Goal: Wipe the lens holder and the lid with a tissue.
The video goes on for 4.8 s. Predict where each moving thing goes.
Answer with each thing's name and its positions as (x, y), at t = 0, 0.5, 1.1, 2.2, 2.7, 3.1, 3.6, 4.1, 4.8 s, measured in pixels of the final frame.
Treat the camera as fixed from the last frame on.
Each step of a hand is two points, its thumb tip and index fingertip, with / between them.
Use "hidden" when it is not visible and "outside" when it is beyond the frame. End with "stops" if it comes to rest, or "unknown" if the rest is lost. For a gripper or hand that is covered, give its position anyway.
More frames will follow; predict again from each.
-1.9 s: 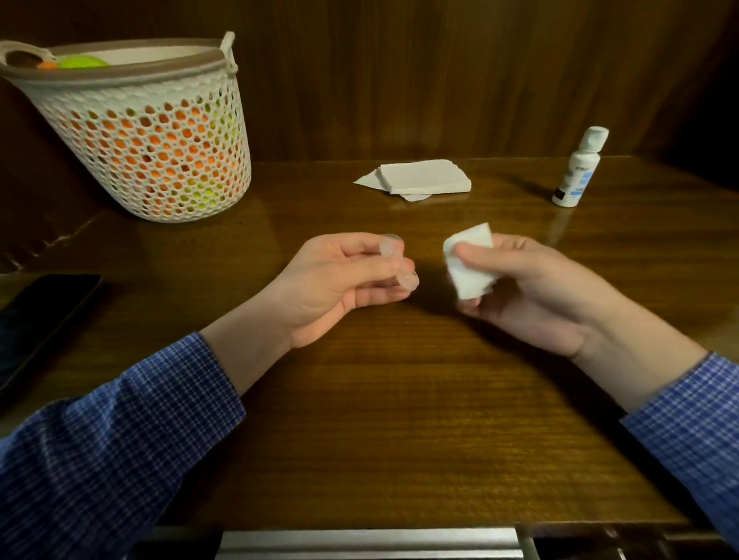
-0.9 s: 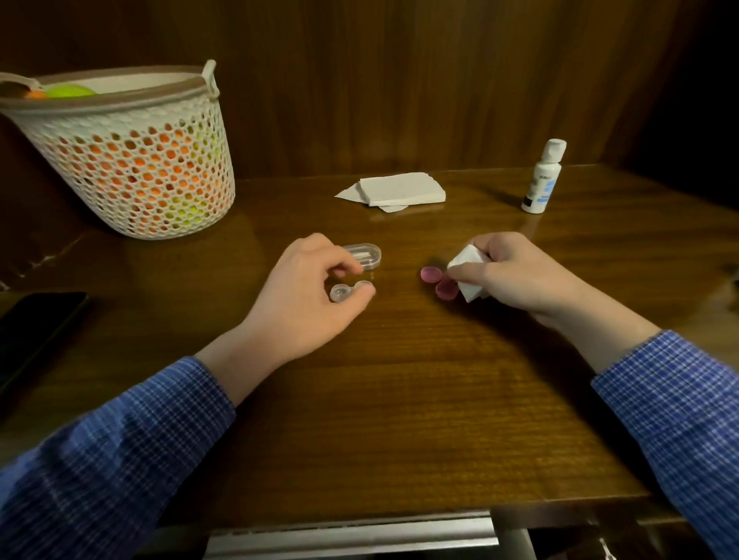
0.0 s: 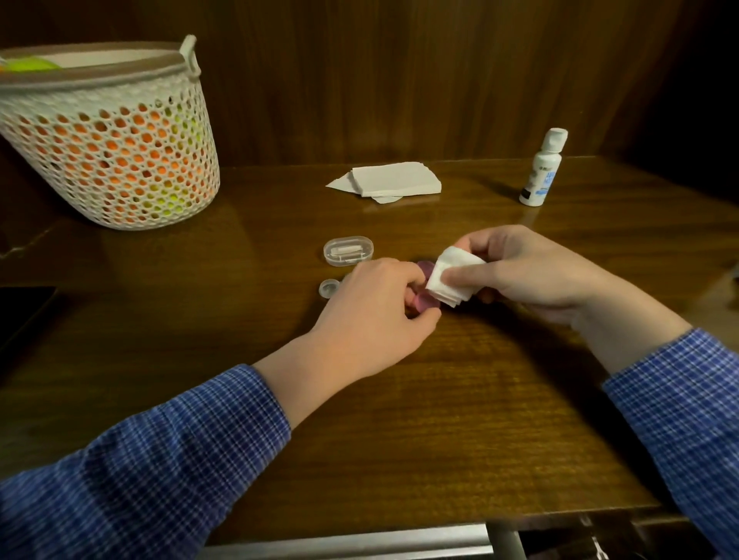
small folded white tissue: (454, 276) (456, 270) (458, 264) (457, 250) (452, 264) (461, 248) (456, 250) (454, 255) (450, 256)
round pink lid: (426, 303) (422, 278) (425, 265) (426, 254) (424, 282) (425, 253) (428, 270) (422, 254) (430, 253)
left hand: (441, 306)/(433, 300) (433, 292)/(436, 261) (428, 278)/(435, 246) (424, 275)/(430, 246) (414, 276)/(436, 296) (424, 274)/(432, 242) (412, 260)/(437, 279) (414, 270)/(433, 252) (424, 274)/(432, 229)
right hand: (440, 277)/(434, 267) (434, 279)/(428, 270) (424, 266)/(429, 265) (424, 244)/(427, 265) (423, 265)/(418, 262) (424, 244)/(423, 255) (428, 248)/(433, 243) (428, 257)/(424, 254) (426, 253)/(418, 266)

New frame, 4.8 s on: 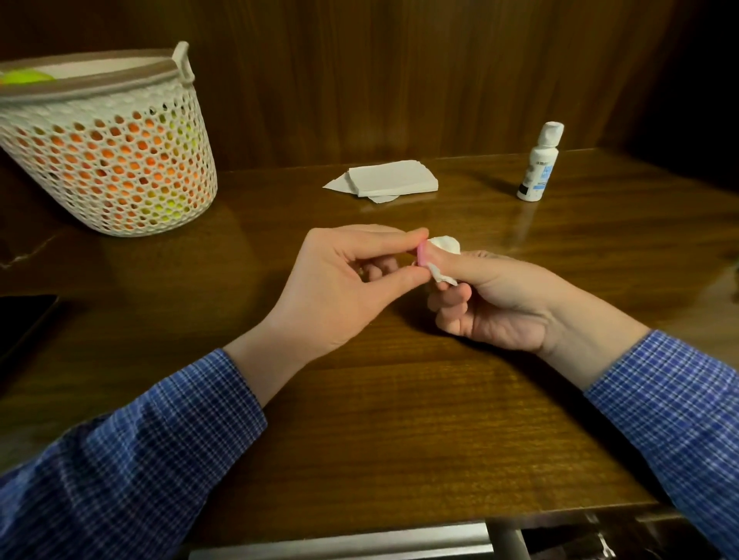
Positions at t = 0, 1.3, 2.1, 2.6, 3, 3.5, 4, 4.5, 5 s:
small folded white tissue: (442, 255) (449, 253) (445, 254) (451, 263) (448, 268) (506, 213) (509, 217) (497, 220) (436, 268)
round pink lid: (423, 253) (415, 261) (415, 257) (420, 272) (419, 285) (450, 285) (469, 292) (469, 292) hidden
round pink lid: hidden hidden hidden hidden (424, 267) (424, 267) (424, 267) (423, 267) (403, 281)
left hand: (417, 274)/(424, 229) (407, 254)/(430, 247) (412, 277)/(425, 264) (426, 288)/(411, 243) (427, 299)/(421, 248) (462, 289)/(452, 235) (442, 262)/(432, 218) (433, 264)/(423, 210) (416, 301)/(415, 225)
right hand: (418, 252)/(411, 266) (418, 262)/(412, 267) (416, 262)/(410, 264) (411, 280)/(427, 282) (408, 279)/(431, 290) (474, 215)/(487, 211) (484, 216)/(496, 209) (471, 217)/(480, 211) (412, 270)/(407, 276)

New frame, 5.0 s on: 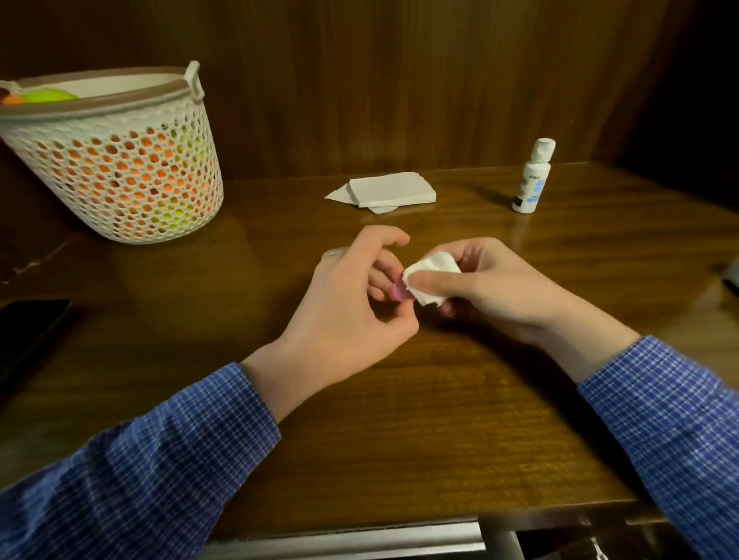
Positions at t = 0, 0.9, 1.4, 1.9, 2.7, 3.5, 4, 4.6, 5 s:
small folded white tissue: (432, 277) (395, 278) (399, 276) (398, 271) (404, 271) (403, 275) (405, 267) stops
round pink lid: (401, 290) (360, 283) (369, 294) (365, 283) (370, 286) (368, 293) (371, 281) (364, 281) (363, 275)
left hand: (413, 309)/(413, 237) (361, 300)/(370, 270) (357, 290)/(381, 283) (365, 296)/(368, 262) (357, 288)/(379, 273) (366, 279)/(386, 295) (362, 291)/(378, 278) (363, 299)/(372, 287) (366, 295)/(361, 259)
right hand: (410, 279)/(405, 285) (364, 277)/(368, 288) (372, 274)/(375, 272) (363, 270)/(370, 291) (371, 270)/(375, 275) (374, 279)/(371, 279) (376, 266)/(372, 277) (368, 271)/(369, 275) (371, 266)/(377, 272)

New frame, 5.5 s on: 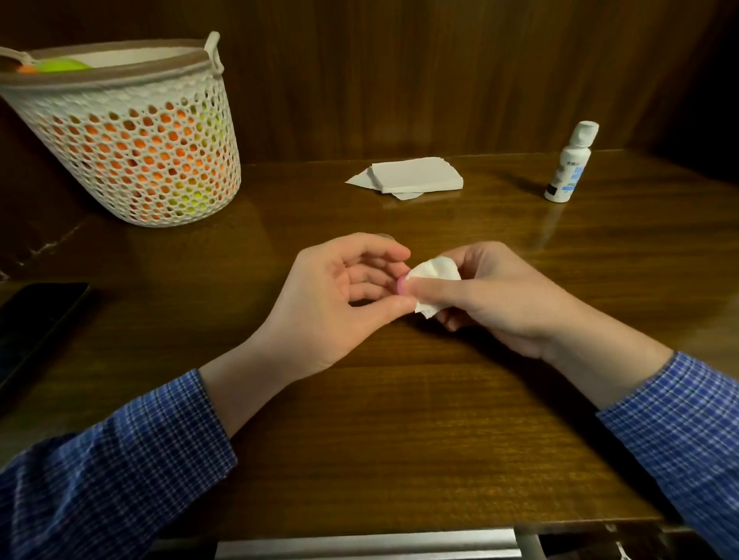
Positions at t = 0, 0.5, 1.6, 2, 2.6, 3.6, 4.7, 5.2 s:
clear double-well lens holder: hidden hidden (366, 284) (361, 286) (373, 298) (372, 288) (372, 288) (382, 301)
small folded white tissue: (432, 283) (469, 237) (421, 267) (394, 273) (399, 292) (389, 266) (389, 277) (411, 260)
round pink lid: (403, 285) (410, 268) hidden hidden hidden hidden hidden hidden
left hand: (408, 303)/(404, 248) (414, 280)/(403, 214) (370, 293)/(370, 265) (368, 292)/(375, 274) (359, 292)/(367, 255) (378, 296)/(376, 293) (372, 299)/(371, 296) (366, 316)/(380, 299)
right hand: (396, 287)/(401, 294) (438, 241)/(444, 242) (401, 270)/(406, 269) (372, 289)/(372, 263) (377, 306)/(380, 301) (373, 270)/(379, 275) (380, 288)/(378, 266) (403, 267)/(400, 263)

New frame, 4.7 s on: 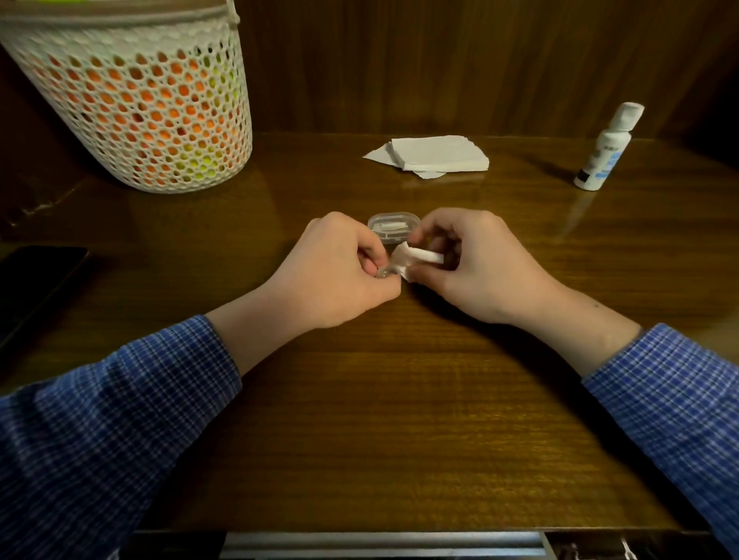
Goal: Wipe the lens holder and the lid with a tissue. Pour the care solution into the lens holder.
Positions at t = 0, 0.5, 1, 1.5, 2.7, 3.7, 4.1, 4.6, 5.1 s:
clear double-well lens holder: (391, 270) (402, 284) (401, 283) (427, 280) (422, 275) stops
small folded white tissue: (415, 259) (440, 241) (447, 270) (450, 140) (424, 155) stops
white care solution bottle: (607, 148) (607, 148) (607, 148) (607, 148) (604, 146) (444, 238) (463, 235) (454, 237) (533, 195)
left hand: (395, 282)/(395, 278) (389, 299)/(404, 281) (393, 294)/(402, 279) (423, 290)/(435, 256) (453, 241)/(470, 218) (434, 176)/(462, 186) (456, 171)/(473, 200) (437, 132)/(465, 200) (502, 151)/(515, 159)
right hand: (404, 270)/(403, 246) (431, 249)/(429, 244) (439, 277)/(436, 282) (453, 146)/(462, 137) (581, 147)/(608, 136) (411, 236)/(408, 211) (432, 231)/(429, 216) (427, 247)/(422, 223) (551, 198)/(494, 182)

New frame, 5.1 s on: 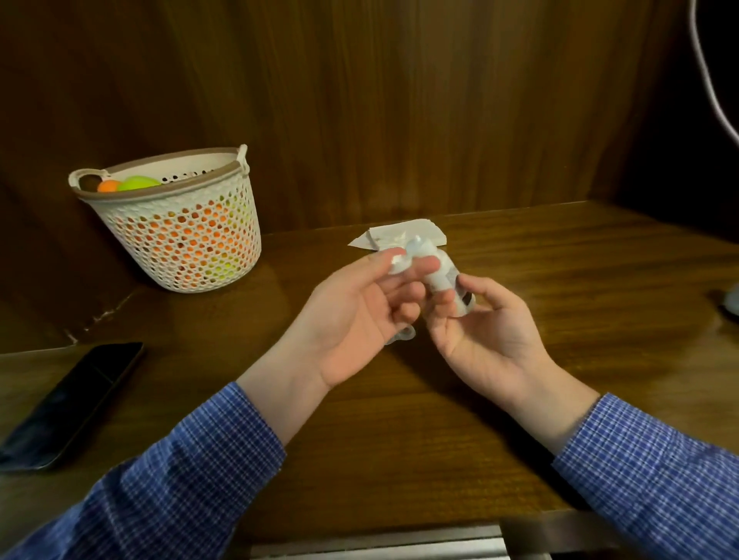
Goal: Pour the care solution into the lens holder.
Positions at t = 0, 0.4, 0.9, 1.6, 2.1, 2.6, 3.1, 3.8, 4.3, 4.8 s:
clear double-well lens holder: (401, 335) (401, 335) (401, 335) (401, 341) (379, 331) (379, 329) (377, 345) stops
white care solution bottle: (439, 277) (449, 300) (428, 267) (408, 284) (400, 296) (405, 290) (406, 292) (400, 296) stops
left hand: (405, 258)/(425, 255) (431, 291)/(426, 290) (393, 347)/(388, 315) (403, 348)/(403, 330) (373, 339)/(378, 318) (375, 338)/(377, 322) (378, 352)/(381, 337) stops
right hand: (451, 278)/(421, 268) (462, 282)/(433, 294) (435, 260)/(408, 283) (407, 269)/(389, 296) (400, 273)/(397, 289) (405, 264)/(392, 287) (402, 265)/(396, 281) (395, 274)/(390, 273) (391, 287)/(388, 298) (389, 288)/(388, 298)

